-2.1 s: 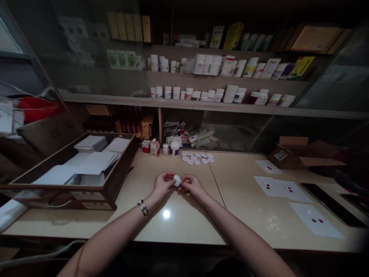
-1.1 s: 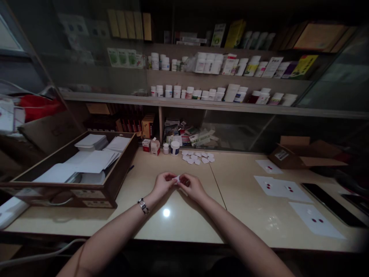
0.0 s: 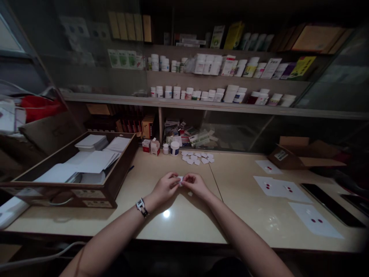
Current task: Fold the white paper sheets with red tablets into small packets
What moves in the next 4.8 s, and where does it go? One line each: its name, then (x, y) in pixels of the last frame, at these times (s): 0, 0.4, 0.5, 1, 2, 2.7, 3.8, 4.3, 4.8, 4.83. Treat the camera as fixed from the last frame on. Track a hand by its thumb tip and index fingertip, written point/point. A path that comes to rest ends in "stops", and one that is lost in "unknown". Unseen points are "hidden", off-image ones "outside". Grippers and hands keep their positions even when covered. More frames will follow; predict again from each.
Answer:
right hand: (180, 183)/(184, 183) (180, 182)/(183, 183) (180, 181)/(183, 182) (179, 182)/(181, 183) (181, 184)/(180, 185) (182, 185)/(178, 184) (181, 182)/(181, 176) (178, 180)/(180, 182) stops

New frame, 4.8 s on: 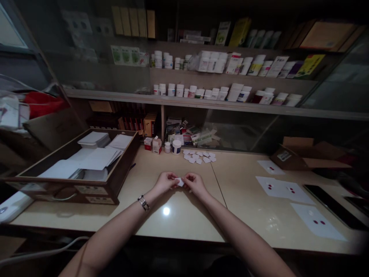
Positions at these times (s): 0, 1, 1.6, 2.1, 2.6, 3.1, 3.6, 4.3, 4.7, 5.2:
small folded white paper packet: (180, 182) (181, 181) (179, 179) (180, 181) (179, 183) (181, 182) (179, 184) (180, 183) (214, 157) (218, 155)
left hand: (182, 180)/(177, 179) (182, 176)/(178, 179) (180, 178)/(176, 178) (181, 179)/(176, 179) (179, 179)/(176, 180) (178, 180)/(178, 175) (172, 179)/(176, 177) (174, 180)/(178, 178) stops
right hand: (181, 177)/(184, 181) (182, 176)/(184, 180) (180, 182)/(179, 182) (182, 183)/(183, 176) (180, 179)/(181, 180) (181, 178)/(181, 180) (182, 187)/(181, 183) (182, 187)/(180, 184) (216, 161)/(216, 160) (221, 159)/(219, 158)

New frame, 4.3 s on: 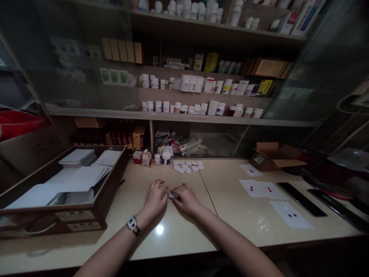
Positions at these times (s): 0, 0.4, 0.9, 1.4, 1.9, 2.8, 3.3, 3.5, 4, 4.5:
small folded white paper packet: (172, 195) (202, 165) (205, 163) (207, 166) stops
white paper sheet with red tablets: (251, 188) (251, 188) (251, 188) (251, 188) (253, 188) (210, 187) (166, 183) (158, 184) (155, 183) (155, 184)
left hand: (165, 192)/(169, 190) (167, 193)/(171, 191) (167, 192)/(170, 190) (213, 205)/(215, 198) (246, 197)/(249, 192) (208, 197)/(204, 196) (163, 192)/(160, 196) (153, 193)/(151, 196) (148, 191)/(145, 192) (225, 185)/(228, 179)
right hand: (174, 199)/(171, 196) (204, 169)/(204, 168) (209, 167)/(207, 166) (254, 202)/(251, 199) (262, 200)/(260, 196) (210, 200)/(209, 196) (161, 197)/(165, 193) (152, 199)/(157, 194) (149, 200)/(152, 194) (241, 186)/(241, 184)

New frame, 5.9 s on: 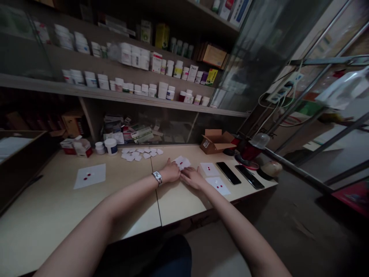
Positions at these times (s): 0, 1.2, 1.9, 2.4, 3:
white paper sheet with red tablets: (182, 163) (149, 171) (127, 171) (123, 170) (118, 168)
left hand: (181, 173)/(178, 174) (103, 213)/(111, 207) (118, 188)/(120, 190) (119, 189)/(119, 184) (119, 183)/(119, 175)
right hand: (181, 176)/(180, 173) (155, 190)/(155, 183) (134, 187)/(135, 180) (133, 183)/(133, 176) (122, 179)/(122, 172)

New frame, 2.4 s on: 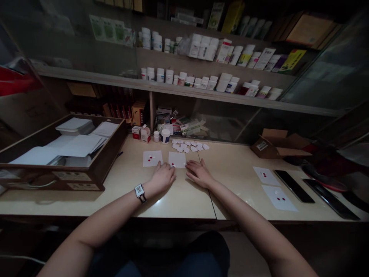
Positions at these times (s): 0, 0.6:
left hand: (176, 175)/(174, 171) (174, 170)/(173, 163)
right hand: (187, 173)/(184, 167) (177, 167)/(176, 161)

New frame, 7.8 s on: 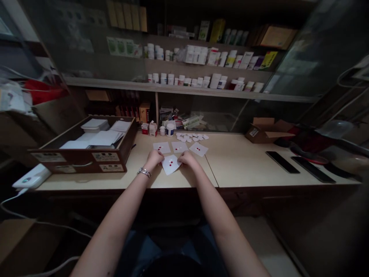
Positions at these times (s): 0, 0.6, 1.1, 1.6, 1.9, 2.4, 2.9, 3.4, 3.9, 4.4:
white paper sheet with red tablets: (171, 164) (163, 164) (164, 164) stops
small white pill bottle: (163, 130) (163, 130) (163, 130) (163, 130) (163, 130) (163, 130) (163, 130) (161, 130) (165, 142) (164, 141)
left hand: (163, 160)/(164, 159) (155, 158)/(158, 158) (159, 149)/(160, 149) (174, 152)/(174, 153) (180, 156)/(176, 157) (173, 148)/(171, 151) (153, 143)/(157, 138) (157, 140)/(155, 132) (163, 138)/(162, 137) (167, 143)/(165, 141)
right hand: (179, 162)/(179, 162) (173, 165)/(173, 163) (174, 160)/(175, 161) (193, 156)/(198, 155) (196, 157)/(197, 156) (198, 152)/(197, 153) (167, 126)/(168, 123) (159, 128)/(161, 126) (164, 137)/(164, 137) (162, 136)/(168, 140)

